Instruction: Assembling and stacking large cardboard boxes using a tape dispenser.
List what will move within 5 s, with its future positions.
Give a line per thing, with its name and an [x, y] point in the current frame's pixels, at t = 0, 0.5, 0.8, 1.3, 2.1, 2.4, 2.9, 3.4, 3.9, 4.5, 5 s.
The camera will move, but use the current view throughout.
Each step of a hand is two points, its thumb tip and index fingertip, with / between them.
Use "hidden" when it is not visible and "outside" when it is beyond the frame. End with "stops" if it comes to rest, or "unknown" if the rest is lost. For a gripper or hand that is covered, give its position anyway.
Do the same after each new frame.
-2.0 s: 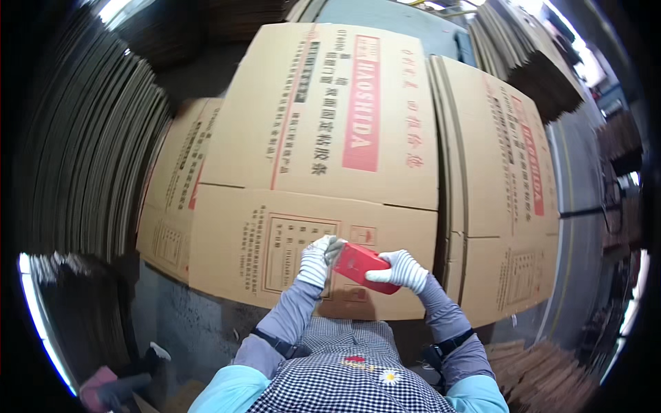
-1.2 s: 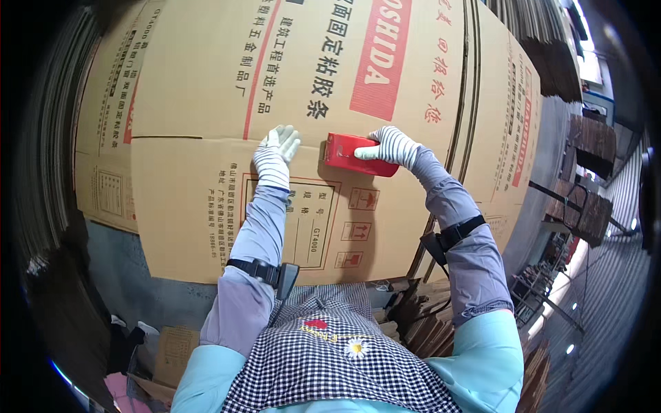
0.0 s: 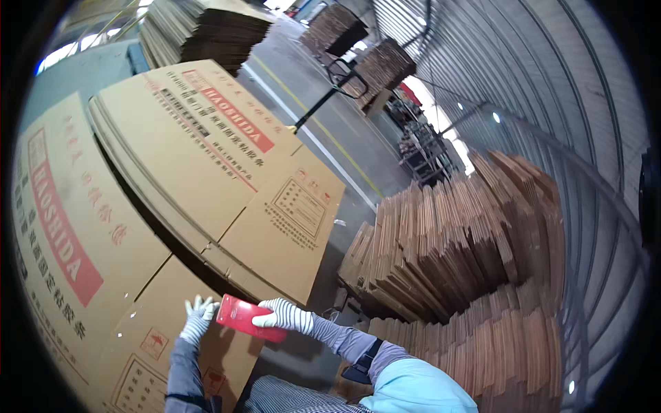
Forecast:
red tape dispenser: [248, 318] [254, 330] [254, 340] [258, 364] [258, 401] [274, 402] [268, 328] [244, 303] [236, 334] [262, 271] [210, 314]
flattened HAOSHIDA cardboard box: [88, 305] [88, 305] [88, 305] [88, 305] [88, 305] [124, 337] [118, 346] [119, 325] [100, 305] [101, 321] hidden
left hand: [208, 309]/[215, 300] [217, 324]/[228, 315] [209, 329]/[226, 324] [209, 354]/[225, 345] outside outside outside [211, 404]/outside [258, 364]/[255, 358] [238, 404]/[234, 398] outside
right hand: [257, 323]/[258, 318] [269, 340]/[260, 323] [270, 348]/[261, 333] [275, 369]/[262, 355] [269, 409]/[263, 386] [289, 402]/[282, 384] [276, 346]/[272, 339] [258, 322]/[246, 301] [249, 353]/[242, 338] [258, 277]/[249, 278] [170, 367]/[172, 365]

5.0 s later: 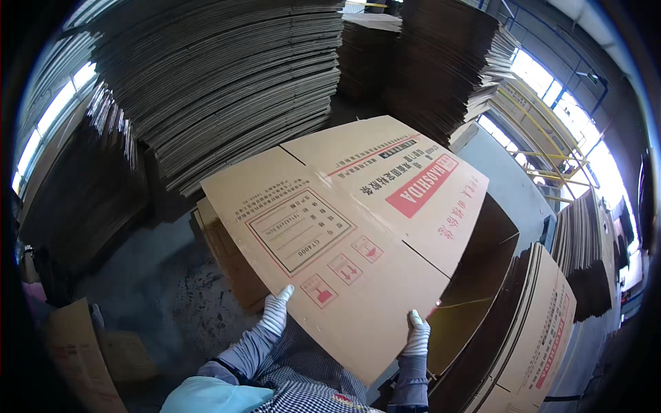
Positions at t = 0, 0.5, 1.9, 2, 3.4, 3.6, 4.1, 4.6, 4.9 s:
red tape dispenser: [443, 347] [405, 306] [376, 356] [373, 367] outside outside [409, 408] [472, 360] [467, 339]
flattened HAOSHIDA cardboard box: [356, 206] [329, 225] [314, 178] stops
flattened HAOSHIDA cardboard box: [542, 346] [542, 346] [542, 346] [542, 346] [507, 304] [507, 297] [442, 250] [442, 259] [442, 259]
left hand: [292, 292]/[292, 288] [269, 287]/[269, 289] [351, 248]/[351, 251] [380, 252]/[379, 257] [403, 281]/[398, 281] [389, 291]/[385, 293] [270, 238]/[265, 238] [443, 299]/[458, 337] [469, 303]/[475, 312]
right hand: [416, 312]/[414, 314] [385, 305]/[384, 304] [379, 356]/[368, 353] [375, 365]/[366, 362] outside outside [432, 406]/[421, 399] [473, 378]/[464, 368] [471, 358]/[469, 344]

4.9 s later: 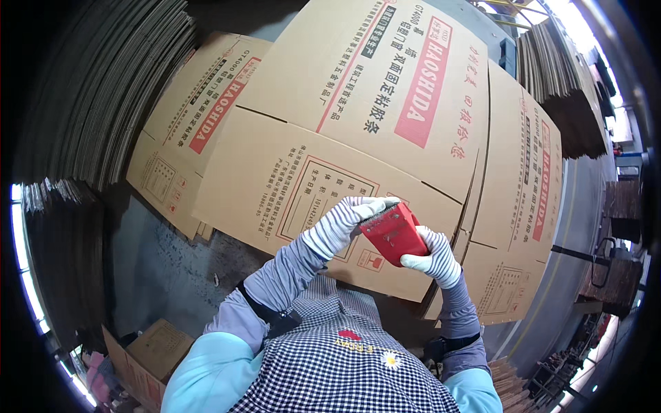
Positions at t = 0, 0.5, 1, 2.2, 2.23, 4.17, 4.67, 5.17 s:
red tape dispenser: [396, 234] [368, 184] [379, 178] [439, 290] [441, 291] [400, 280] [415, 241] [385, 240]
flattened HAOSHIDA cardboard box: [356, 129] [356, 129] [356, 129] [356, 129] [356, 129] [349, 137] [361, 124] [337, 113]
left hand: [377, 200]/[397, 202] [324, 148]/[331, 150] [269, 123]/[243, 116] [422, 247]/[428, 232] [425, 261]/[429, 248] [225, 210]/[233, 217] [271, 210]/[242, 213] [390, 273]/[399, 272]
right hand: [401, 261]/[403, 237] [370, 192]/[376, 186] [370, 174]/[387, 176] [450, 288]/[445, 288] [450, 294]/[445, 291] [400, 281]/[408, 274] [405, 260]/[419, 239] [373, 259]/[388, 243]

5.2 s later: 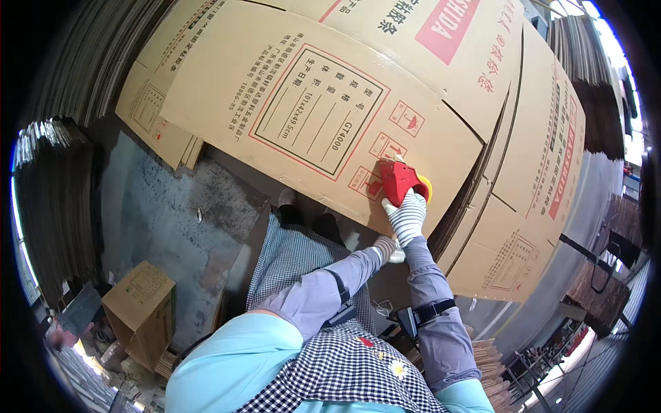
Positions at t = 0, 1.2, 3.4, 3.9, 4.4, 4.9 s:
red tape dispenser: [402, 183] [310, 167] hidden [532, 271] [434, 143] [404, 116]
flattened HAOSHIDA cardboard box: [372, 41] [358, 38] outside [335, 66] [388, 53] [388, 53]
left hand: [398, 224]/[408, 225] [249, 67]/[255, 74] unknown
right hand: [384, 201]/[404, 187] [318, 146]/[328, 137] [454, 255]/[476, 254] [536, 280]/[532, 269] [445, 157]/[436, 149] [416, 130]/[421, 129]

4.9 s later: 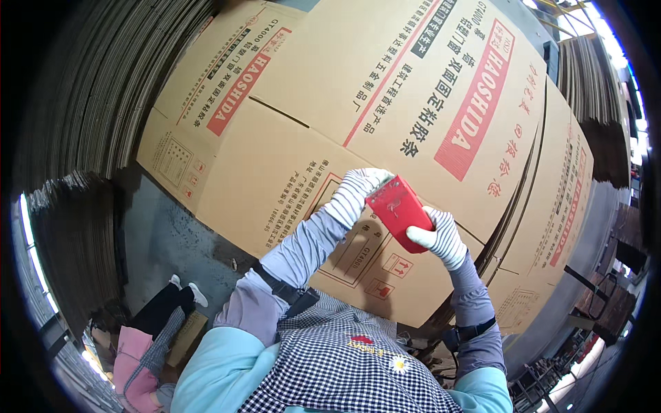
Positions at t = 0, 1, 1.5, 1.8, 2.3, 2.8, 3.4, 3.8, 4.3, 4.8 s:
red tape dispenser: [401, 213] [459, 233] [465, 280] [457, 302] [430, 298] [355, 290] [410, 306] [413, 285] [470, 278] [449, 291]
flattened HAOSHIDA cardboard box: [382, 139] [382, 139] [382, 139] [382, 139] [382, 139] [382, 139] [391, 130] [391, 137] [397, 120] [390, 109]
left hand: [385, 171]/[393, 177] [325, 124]/[334, 125] [406, 194]/[408, 167] [461, 269]/[465, 280] [424, 270]/[436, 277] [262, 228]/[259, 221] [251, 204]/[254, 209] [245, 204]/[252, 211] [291, 208]/[264, 207] [391, 294]/[388, 286]
right hand: [411, 231]/[415, 221] [455, 229]/[466, 227] [472, 279]/[469, 281] [462, 308]/[459, 303] [431, 313]/[439, 297] [355, 298]/[375, 290] [400, 306]/[415, 308] [406, 297]/[417, 293] [465, 275]/[473, 280] [454, 283]/[444, 279]

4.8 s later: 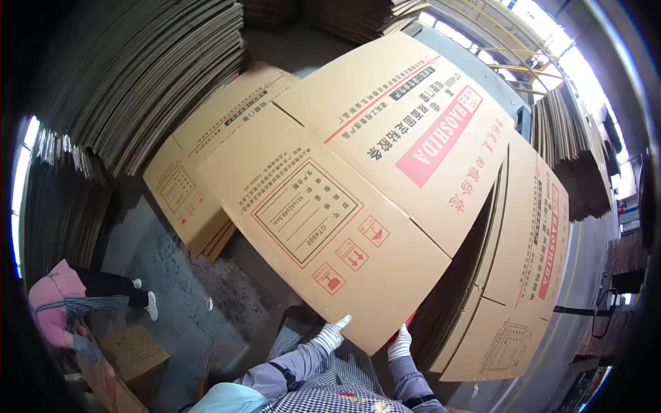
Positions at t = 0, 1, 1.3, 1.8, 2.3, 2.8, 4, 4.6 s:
red tape dispenser: [403, 327] hidden hidden [326, 236] [331, 201] [353, 203] [331, 226] [312, 246]
flattened HAOSHIDA cardboard box: [362, 160] [234, 139] [226, 145] [228, 154] [224, 147] [224, 147] [230, 153] [226, 166]
left hand: [345, 317]/[344, 311] [212, 241]/[215, 237] [208, 243]/[211, 241] [224, 266]/[224, 270] [183, 261]/[185, 265] [176, 228]/[180, 230] [213, 263]/[214, 268] [217, 292]/[220, 300]
right hand: [407, 319]/[399, 316] [280, 202]/[283, 201] [268, 212]/[271, 217] [328, 225]/[328, 230] [340, 194]/[340, 195] [364, 194]/[361, 194] [330, 222]/[340, 225] [312, 245]/[322, 249]

